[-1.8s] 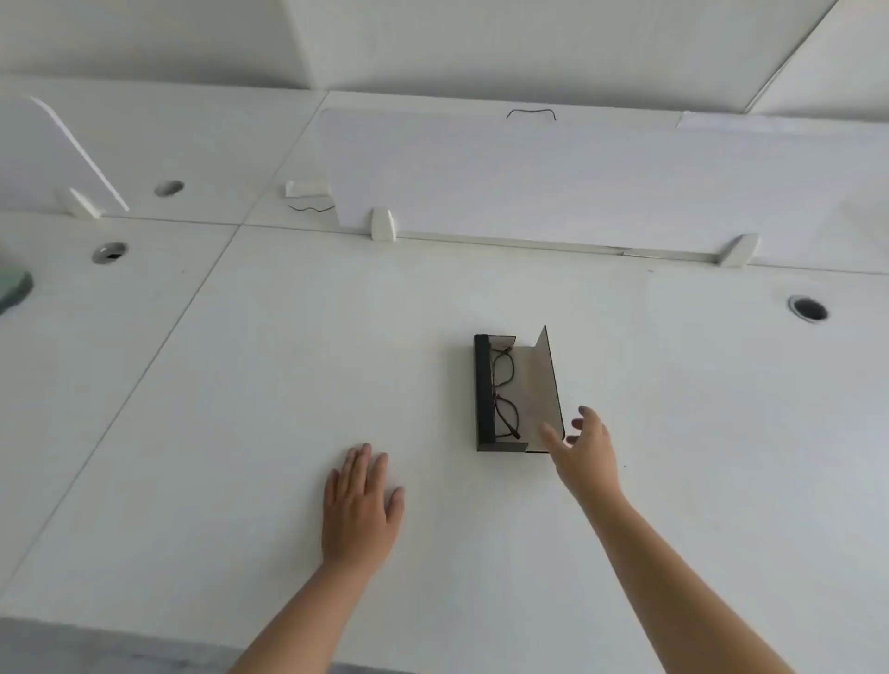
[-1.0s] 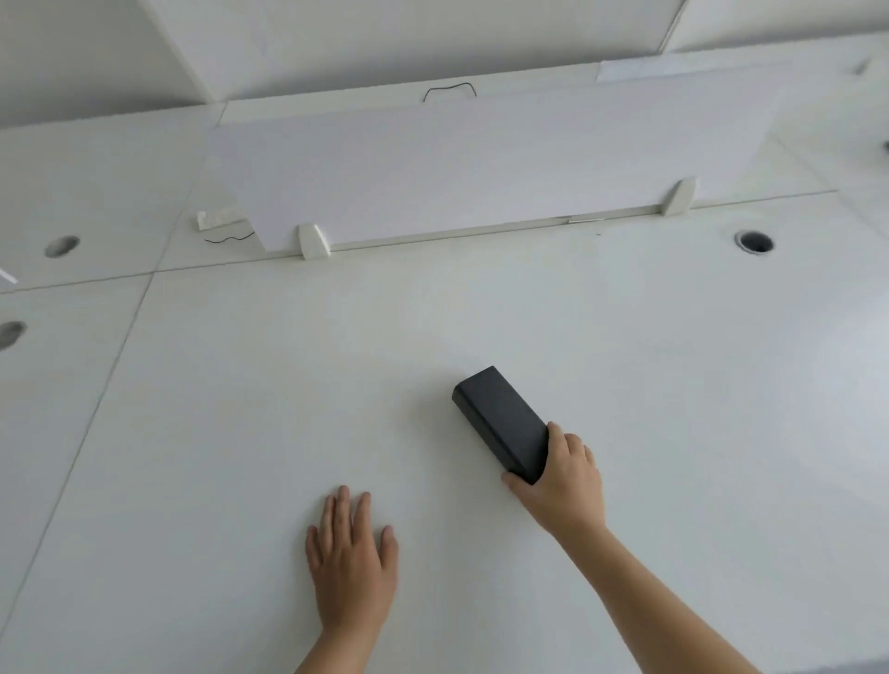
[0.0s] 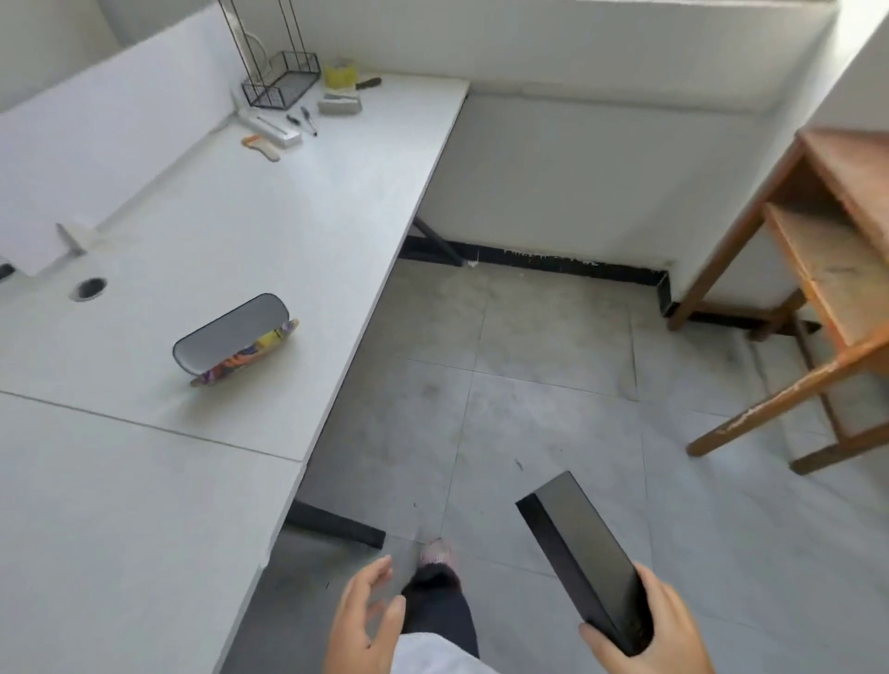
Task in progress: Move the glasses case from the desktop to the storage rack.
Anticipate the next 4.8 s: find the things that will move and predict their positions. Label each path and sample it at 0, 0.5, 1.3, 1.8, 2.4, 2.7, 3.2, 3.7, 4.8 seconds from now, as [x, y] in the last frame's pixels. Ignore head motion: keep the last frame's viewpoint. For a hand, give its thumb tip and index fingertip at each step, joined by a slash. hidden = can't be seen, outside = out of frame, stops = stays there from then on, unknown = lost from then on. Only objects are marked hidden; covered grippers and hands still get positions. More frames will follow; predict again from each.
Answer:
black rectangular glasses case: [588, 560] [575, 270] [506, 144] [428, 91] [295, 39] [274, 68] [275, 86] [275, 87] [269, 76]
left hand: [405, 601]/[412, 566] [484, 269]/[482, 250] [451, 145]/[446, 125] [400, 98]/[391, 83] [288, 41]/[271, 43] [270, 65]/[259, 65] [274, 89]/[263, 94] [274, 87]/[265, 93] [449, 143]/[436, 131]
right hand: [573, 634]/[607, 556] [563, 292]/[594, 282] [507, 144]/[517, 140] [435, 84]/[435, 95] [313, 35]/[299, 15] [286, 58]/[275, 48] [287, 73]/[281, 69] [287, 71]/[280, 68] [433, 102]/[419, 103]

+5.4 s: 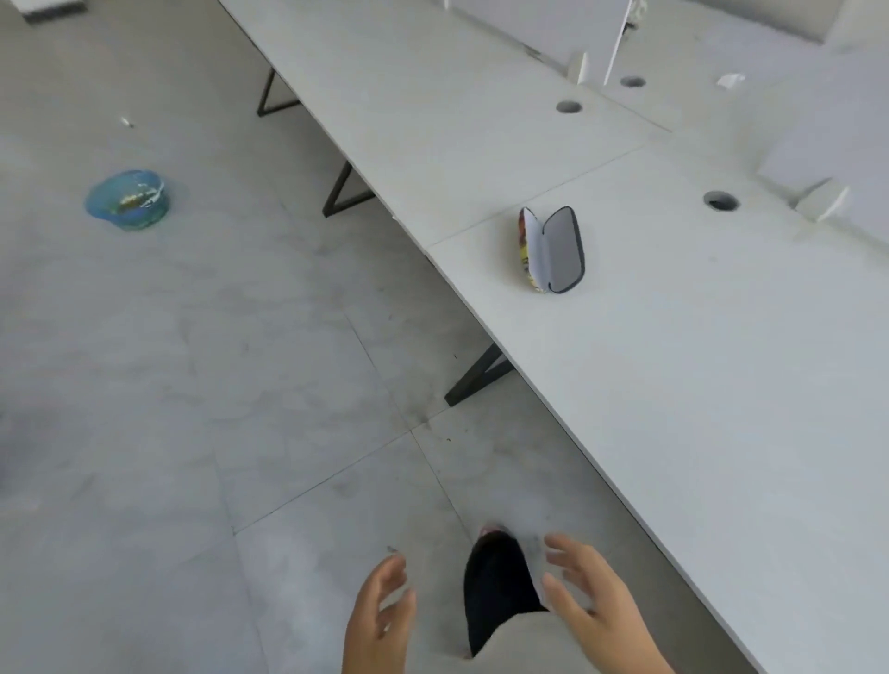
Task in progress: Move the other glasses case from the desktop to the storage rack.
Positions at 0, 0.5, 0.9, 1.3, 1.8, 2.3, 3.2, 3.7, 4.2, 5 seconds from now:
rounded glasses case with colorful print: [551, 250] [551, 250] [552, 239] [549, 262] [557, 260] [554, 262] [507, 246] [507, 328] outside outside
left hand: [412, 592]/[414, 561] [396, 271]/[400, 252] [460, 217]/[467, 199] [515, 227]/[547, 202] [524, 227]/[547, 225] [529, 228]/[571, 218] [500, 189]/[515, 215] [524, 292]/[553, 278] [555, 545]/[596, 543] outside
right hand: [555, 592]/[544, 527] [475, 271]/[480, 258] [545, 217]/[572, 218] [502, 255]/[590, 241] [505, 227]/[578, 258] [521, 257]/[602, 243] [506, 254]/[526, 237] [490, 303]/[511, 309] outside outside

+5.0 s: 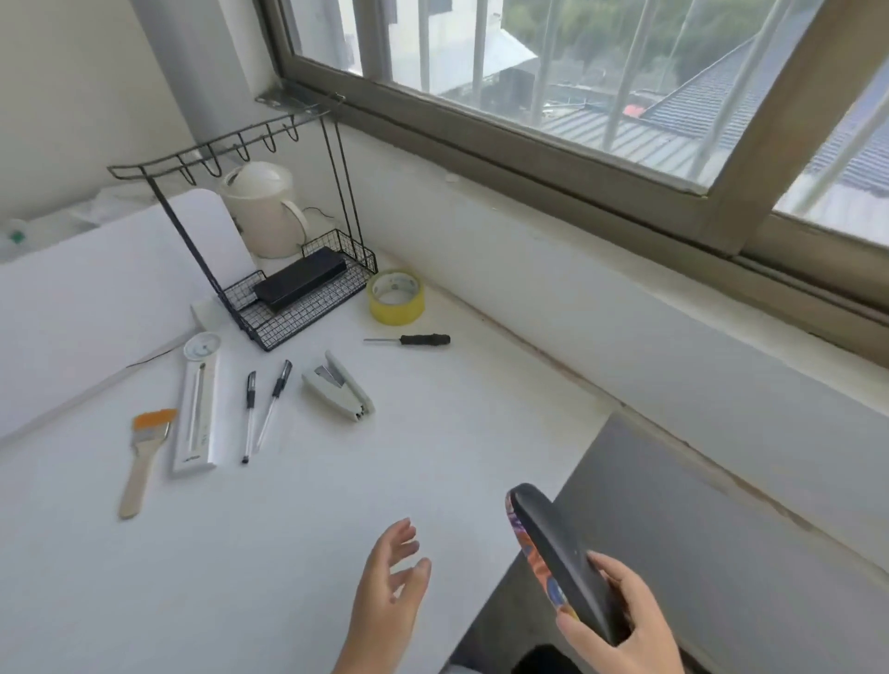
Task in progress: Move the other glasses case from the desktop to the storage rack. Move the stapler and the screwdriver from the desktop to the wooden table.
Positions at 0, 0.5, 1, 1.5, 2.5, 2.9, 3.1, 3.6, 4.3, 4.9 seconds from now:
rounded glasses case with colorful print: [564, 563] [434, 352] [314, 267] [297, 269] stops
light grey stapler: [338, 388] [338, 388] [338, 388] [338, 388] [338, 388] [338, 388] [335, 387] [407, 477] outside hidden
black-handled screwdriver: [411, 339] [411, 339] [411, 339] [411, 339] [411, 339] [411, 339] [411, 352] [498, 432] outside hidden
left hand: [423, 562]/[417, 526] [382, 387]/[365, 380] [292, 261]/[267, 259] [287, 279]/[244, 270] [285, 280]/[248, 274] [350, 359]/[291, 374] [354, 400]/[328, 409] [430, 505]/[403, 481] outside unknown
right hand: [541, 628]/[573, 570] [460, 379]/[435, 333] [342, 279]/[332, 243] [318, 271]/[311, 239] [312, 261]/[307, 229] [402, 325]/[406, 312] [430, 365]/[423, 356] [500, 459]/[502, 453] outside unknown

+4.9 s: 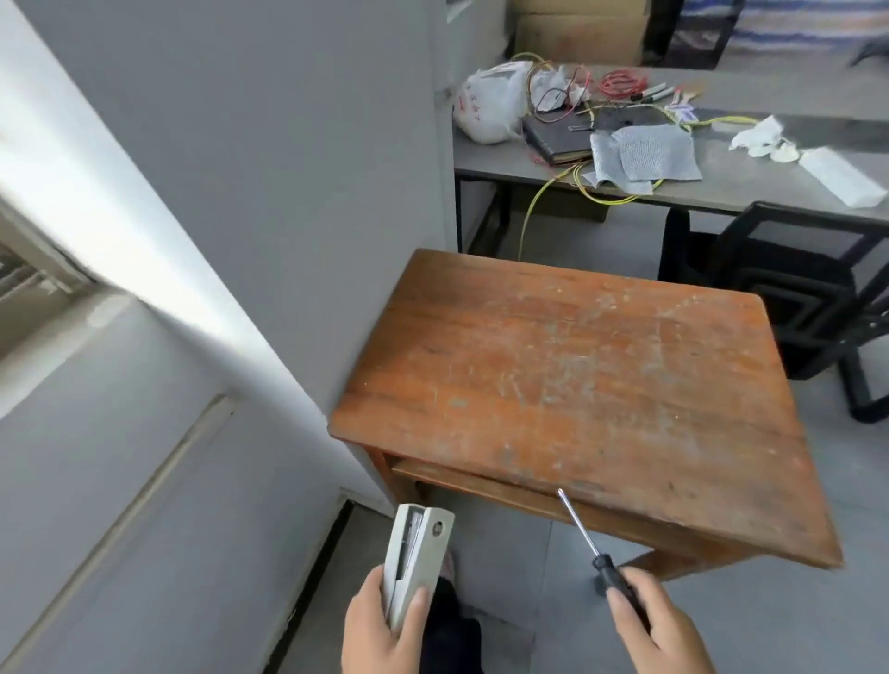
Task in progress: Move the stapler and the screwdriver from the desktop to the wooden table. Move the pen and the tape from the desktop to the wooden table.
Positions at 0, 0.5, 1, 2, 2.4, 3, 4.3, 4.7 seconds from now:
light grey stapler: [415, 563] [417, 299] [422, 293] stops
black-handled screwdriver: [604, 563] [496, 316] [473, 302] stops
left hand: [431, 592]/[417, 573] [416, 317]/[395, 309] [432, 308]/[405, 300] outside outside unknown
right hand: [597, 600]/[589, 605] [493, 320]/[496, 326] [460, 315]/[471, 314] [442, 596]/[397, 581] outside unknown

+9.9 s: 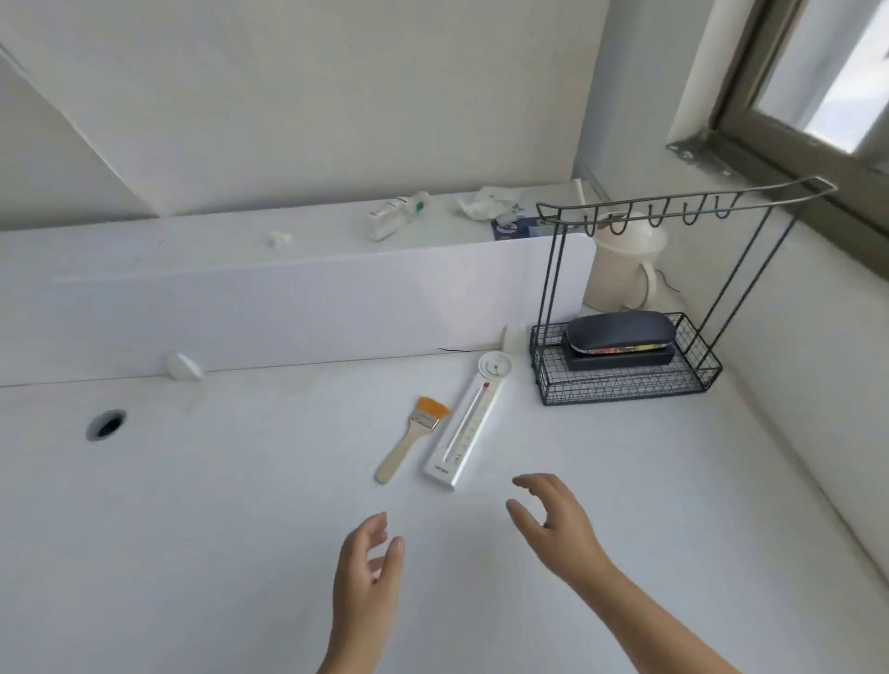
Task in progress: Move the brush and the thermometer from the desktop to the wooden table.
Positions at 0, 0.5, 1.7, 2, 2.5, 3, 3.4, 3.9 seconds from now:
wooden brush with orange bristles: [411, 436] [417, 432] [410, 659] outside hidden hidden hidden hidden
white thermometer with round dial: [468, 418] [500, 411] outside outside hidden hidden hidden hidden
left hand: [396, 539]/[393, 514] [408, 456]/[394, 438] outside outside unknown
right hand: [504, 495]/[507, 477] [470, 491]/[475, 478] outside outside unknown

